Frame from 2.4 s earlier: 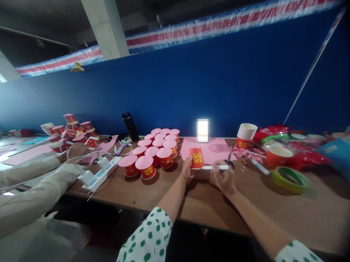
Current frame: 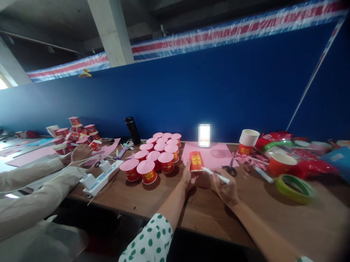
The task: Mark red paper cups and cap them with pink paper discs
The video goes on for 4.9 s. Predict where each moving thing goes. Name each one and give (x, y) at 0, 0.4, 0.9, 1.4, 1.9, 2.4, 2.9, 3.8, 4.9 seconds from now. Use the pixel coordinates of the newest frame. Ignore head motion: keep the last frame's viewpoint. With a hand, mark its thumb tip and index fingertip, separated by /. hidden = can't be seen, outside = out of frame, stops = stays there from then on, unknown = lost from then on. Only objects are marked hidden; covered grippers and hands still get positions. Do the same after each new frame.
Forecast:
white marker pen: (217, 175) (212, 180) (209, 180) (211, 180) (214, 178) (210, 179) (210, 178) (214, 175) (213, 175)
right hand: (214, 173)/(211, 172) (209, 179)/(205, 175) (207, 180)/(204, 177) (209, 178)/(206, 177) (210, 176)/(208, 174) (207, 178)/(204, 174) (207, 177)/(204, 175) (211, 172)/(210, 173) (210, 173)/(209, 174)

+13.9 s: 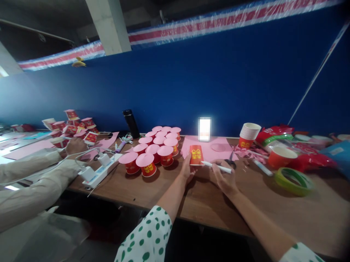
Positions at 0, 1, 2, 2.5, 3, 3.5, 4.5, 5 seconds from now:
red paper cup with gold print: (196, 154) (196, 154) (197, 155) (198, 150) (201, 152) (201, 150) (199, 147) (200, 147)
white marker pen: (217, 167) (216, 166) (216, 167) (220, 157) (220, 151) stops
right hand: (213, 164)/(211, 165) (212, 163)/(210, 164) (211, 164)/(209, 166) (215, 156)/(214, 150) (215, 148)/(215, 146) unknown

